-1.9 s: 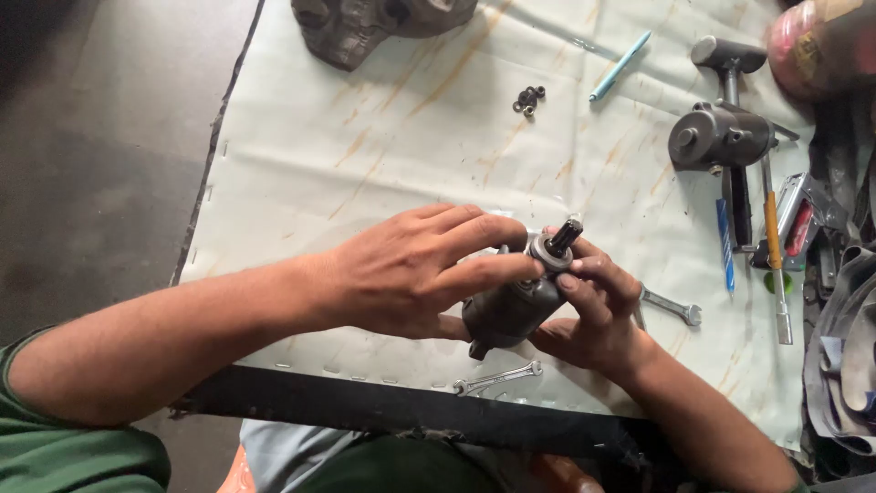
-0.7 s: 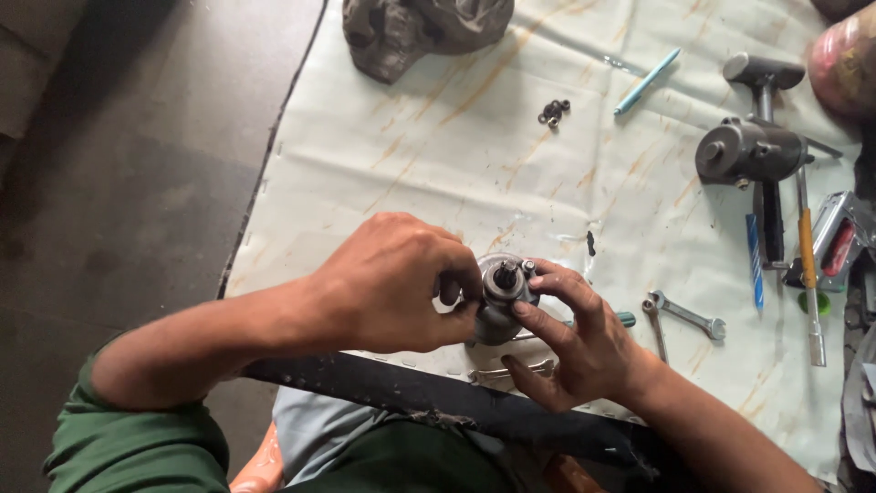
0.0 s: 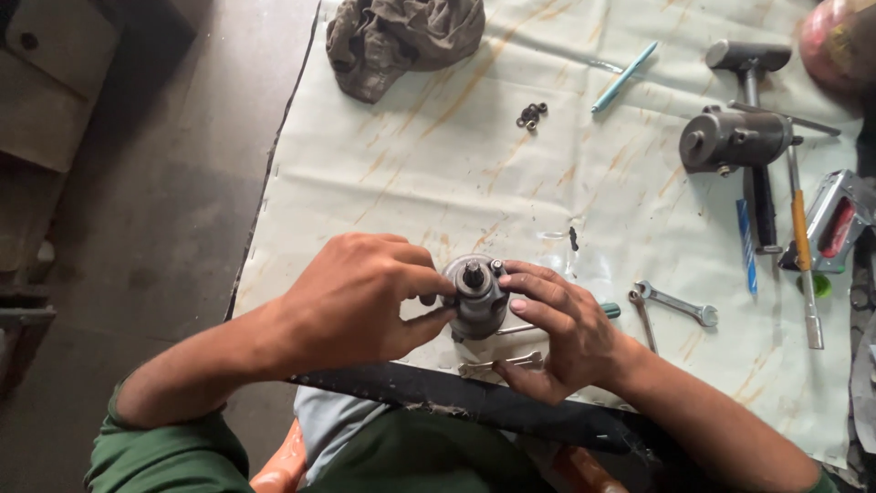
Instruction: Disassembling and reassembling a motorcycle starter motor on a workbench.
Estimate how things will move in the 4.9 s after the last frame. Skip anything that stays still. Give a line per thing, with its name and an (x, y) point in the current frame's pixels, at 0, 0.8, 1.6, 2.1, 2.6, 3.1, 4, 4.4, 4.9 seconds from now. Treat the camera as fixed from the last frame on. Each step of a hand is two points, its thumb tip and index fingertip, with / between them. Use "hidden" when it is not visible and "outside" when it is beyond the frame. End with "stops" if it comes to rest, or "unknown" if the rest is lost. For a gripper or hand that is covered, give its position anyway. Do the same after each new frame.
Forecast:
grey cylindrical starter motor body with splined shaft: (476, 310) (479, 303) (476, 298) (474, 306) (474, 304) (483, 305) (463, 303) (459, 299) (447, 296)
long dark through bolt: (449, 299) hidden hidden (442, 289) (441, 279) (444, 328) (495, 314) (473, 297) hidden
left hand: (442, 317)/(448, 296) (440, 299)/(433, 284) (438, 300)/(427, 279) (430, 293)/(416, 276) (443, 271)/(440, 252) (453, 319)/(458, 306) (463, 372)/(469, 356) (462, 364)/(461, 347) (460, 356)/(459, 342)
right hand: (498, 357)/(516, 299) (507, 358)/(536, 262) (501, 352)/(533, 254) (500, 360)/(529, 262) (504, 360)/(532, 265) (518, 295)/(515, 265) (523, 302)/(544, 286) (494, 293)/(513, 288) (466, 316)/(458, 297)

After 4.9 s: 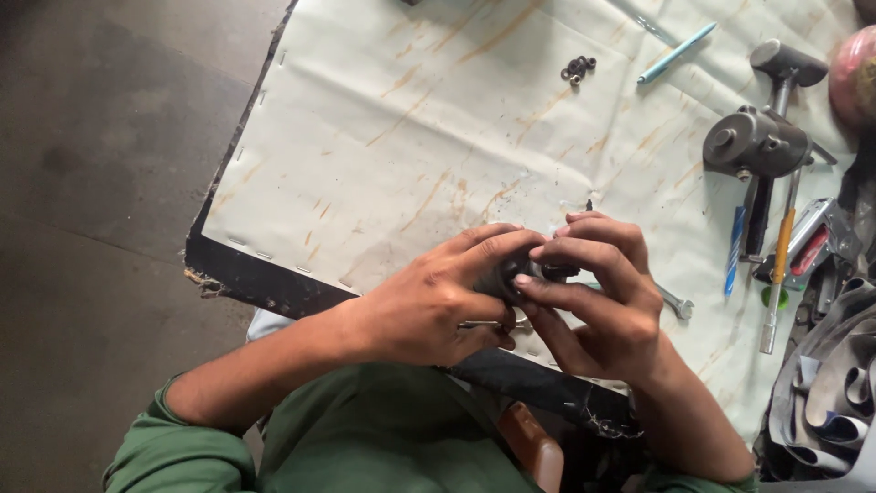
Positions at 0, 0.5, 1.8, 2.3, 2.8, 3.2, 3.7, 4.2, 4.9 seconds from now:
grey cylindrical starter motor body with splined shaft: (501, 274) (501, 270) (523, 294) (503, 301) (499, 297) (509, 298) (507, 292) (506, 306) (502, 289)
round silver motor end cap: (531, 273) (531, 267) (544, 294) (541, 296) (537, 290) (545, 296) (536, 289) (546, 308) (550, 297)
long dark through bolt: hidden hidden (531, 342) hidden hidden hidden (583, 280) hidden hidden
long dark through bolt: hidden hidden hidden (526, 303) (518, 284) (521, 293) (526, 304) (530, 315) (556, 289)
left hand: (503, 336)/(505, 322) (505, 334)/(501, 316) (524, 388)/(513, 349) (527, 334)/(506, 261) (500, 322)/(523, 262) (509, 329)/(532, 293) (509, 332)/(516, 291) (523, 342)/(521, 261) (476, 307)/(491, 258)
right hand: (521, 299)/(523, 281) (535, 303)/(519, 277) (517, 364)/(537, 356) (537, 348)/(535, 257) (519, 328)/(536, 252) (533, 345)/(538, 257) (522, 335)/(546, 245) (540, 356)/(542, 270) (524, 331)/(543, 257)

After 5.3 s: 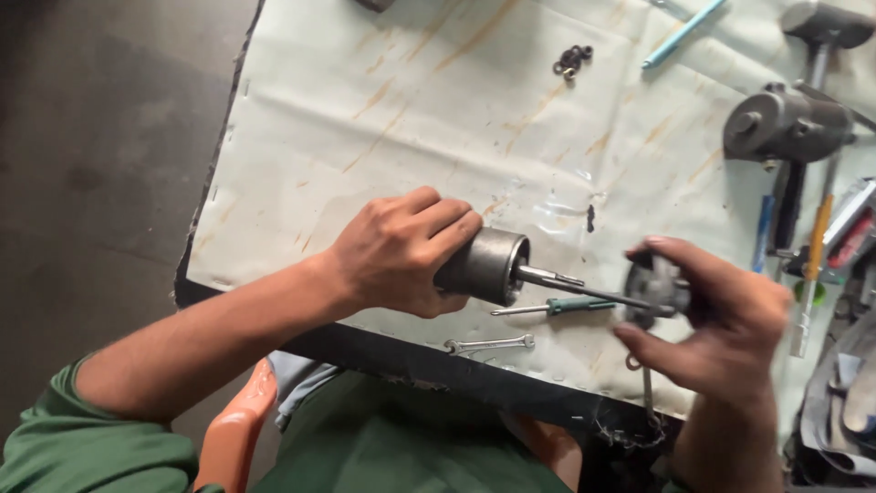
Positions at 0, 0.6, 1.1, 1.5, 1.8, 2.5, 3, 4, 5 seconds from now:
grey cylindrical starter motor body with splined shaft: (482, 266) (467, 269) (471, 273) (471, 274) (473, 276) (475, 286) (479, 289) (485, 286) (491, 285)
round silver motor end cap: (654, 289) (686, 277) (666, 259) (612, 232) (599, 234) (590, 258) (592, 258) stops
long dark through bolt: (595, 293) (647, 280) (614, 255) (572, 222) (559, 227) (546, 254) (548, 255) (555, 252) (555, 252)
left hand: (455, 285)/(474, 219) (470, 297)/(484, 221) (462, 298)/(485, 228) (465, 301)/(484, 226) (458, 301)/(482, 228) (460, 310)/(486, 243) (465, 311)/(488, 242) (473, 309)/(488, 239) (472, 283)/(484, 232)
right hand: (609, 323)/(645, 244) (636, 332)/(665, 236) (613, 313)/(662, 222) (574, 273)/(614, 207) (564, 274)/(598, 212) (558, 284)/(581, 247) (566, 282)/(586, 245) (574, 286)/(603, 238) (485, 315)/(526, 256)

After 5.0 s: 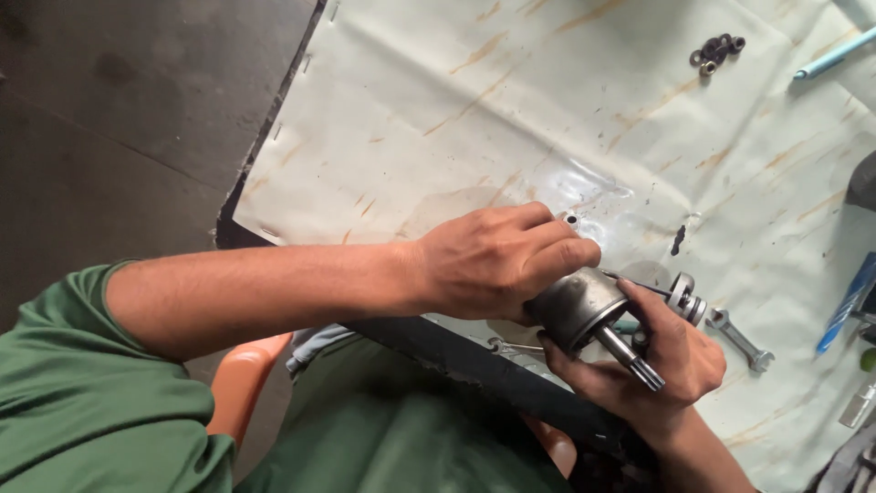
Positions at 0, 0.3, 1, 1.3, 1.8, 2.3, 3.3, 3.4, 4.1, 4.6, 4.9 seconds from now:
grey cylindrical starter motor body with splined shaft: (572, 304) (583, 301) (571, 320) (578, 322) (575, 338) (574, 340) (565, 345) (567, 340) (569, 321) (576, 325) (586, 327)
round silver motor end cap: (686, 300) (686, 300) (686, 300) (686, 300) (686, 300) (686, 300) (686, 300) (686, 300) (686, 300) (873, 486) outside
long dark through bolt: (649, 288) (649, 288) (649, 288) (649, 288) (649, 288) (649, 288) (649, 288) (649, 288) (649, 288) (809, 415) (689, 455)
left hand: (547, 293)/(590, 251) (565, 286)/(586, 261) (548, 331)/(600, 273) (547, 321)/(592, 269) (542, 335)/(614, 272) (549, 333)/(601, 279) (539, 348)/(581, 291) (539, 347)/(580, 288) (545, 343)/(592, 281) (551, 342)/(593, 283) (553, 346)/(600, 283)
right hand: (549, 328)/(622, 286) (551, 327)/(639, 286) (535, 345)/(636, 296) (538, 350)/(633, 287) (535, 372)/(618, 300) (533, 373)/(601, 301) (532, 377)/(593, 304) (531, 385)/(613, 299) (657, 392)/(726, 288) (782, 480)/outside outside/(800, 474)

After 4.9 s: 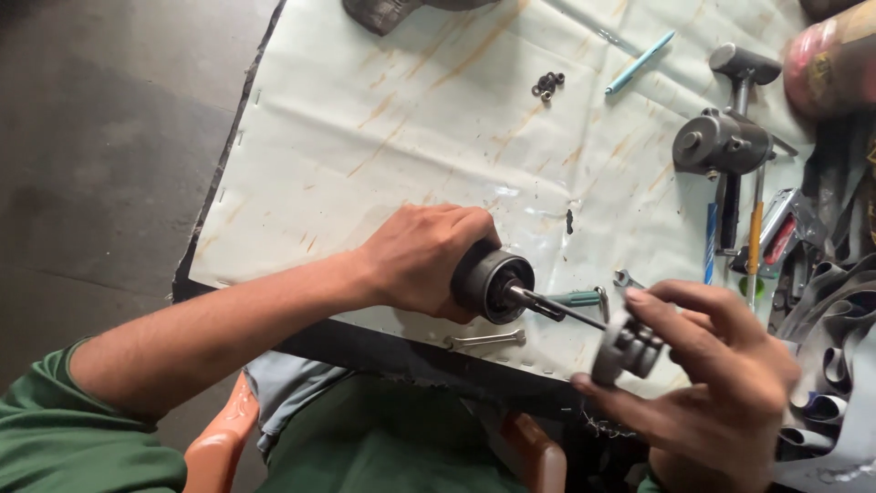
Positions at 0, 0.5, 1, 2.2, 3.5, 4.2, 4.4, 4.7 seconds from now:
grey cylindrical starter motor body with splined shaft: (490, 282) (491, 276) (490, 271) (475, 255) (459, 251) (457, 261) stops
round silver motor end cap: (626, 346) (560, 320) (561, 311) (504, 261) (478, 246) (483, 262) stops
long dark through bolt: hidden hidden hidden hidden (551, 249) (544, 279) (542, 284) (525, 292)
long dark through bolt: (572, 314) (514, 291) (516, 284) (500, 247) (467, 217) (480, 234) stops
left hand: (474, 311)/(486, 242) (470, 304)/(485, 240) (470, 300)/(484, 233) (470, 293)/(482, 220) (466, 299)/(465, 231) (454, 306)/(474, 243) stops
right hand: (577, 367)/(632, 288) (526, 339)/(563, 267) (523, 336)/(567, 256) (481, 301)/(511, 218) (589, 236)/(614, 197) (562, 279)/(594, 262) (564, 285)/(593, 273) (533, 295)/(552, 292)

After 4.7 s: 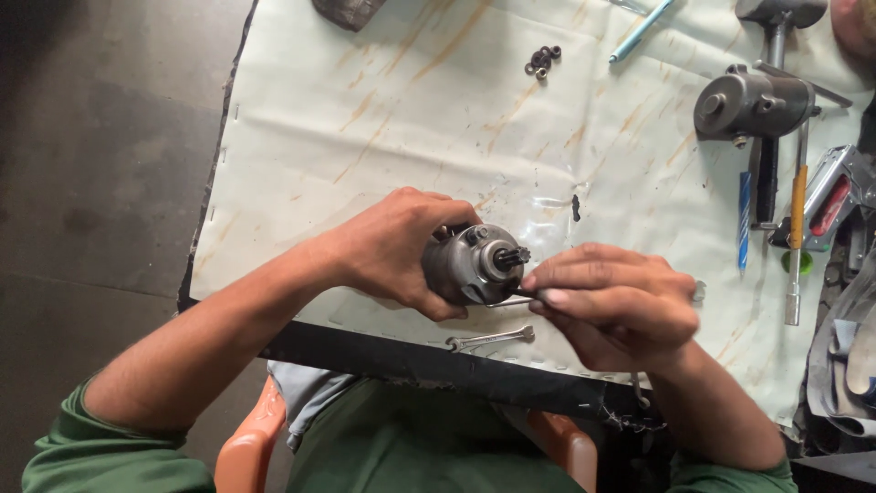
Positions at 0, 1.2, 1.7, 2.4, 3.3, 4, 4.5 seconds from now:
grey cylindrical starter motor body with splined shaft: (454, 267) (442, 250) (456, 266) (446, 183) stops
round silver motor end cap: (487, 263) (459, 245) (481, 268) (475, 191) (467, 206) stops
long dark through bolt: (528, 293) (491, 265) (512, 293) hidden (505, 217) stops
long dark through bolt: (480, 234) (445, 210) (463, 253) (464, 187) (450, 212) stops
small silver wrench: (490, 340) (490, 340) (490, 372) (616, 229) (548, 233) (547, 235) (553, 230)
left hand: (455, 312)/(467, 245) (454, 305)/(474, 227) (457, 297)/(482, 229) (448, 219)/(457, 144) (448, 215)/(452, 149) (466, 216)/(458, 147) (457, 215)/(455, 151)
right hand: (532, 297)/(549, 294) (639, 292)/(638, 286) (522, 377)/(508, 355) (631, 241)/(643, 223) (566, 240)/(568, 227) (571, 242)/(562, 230) (579, 240)/(567, 221)

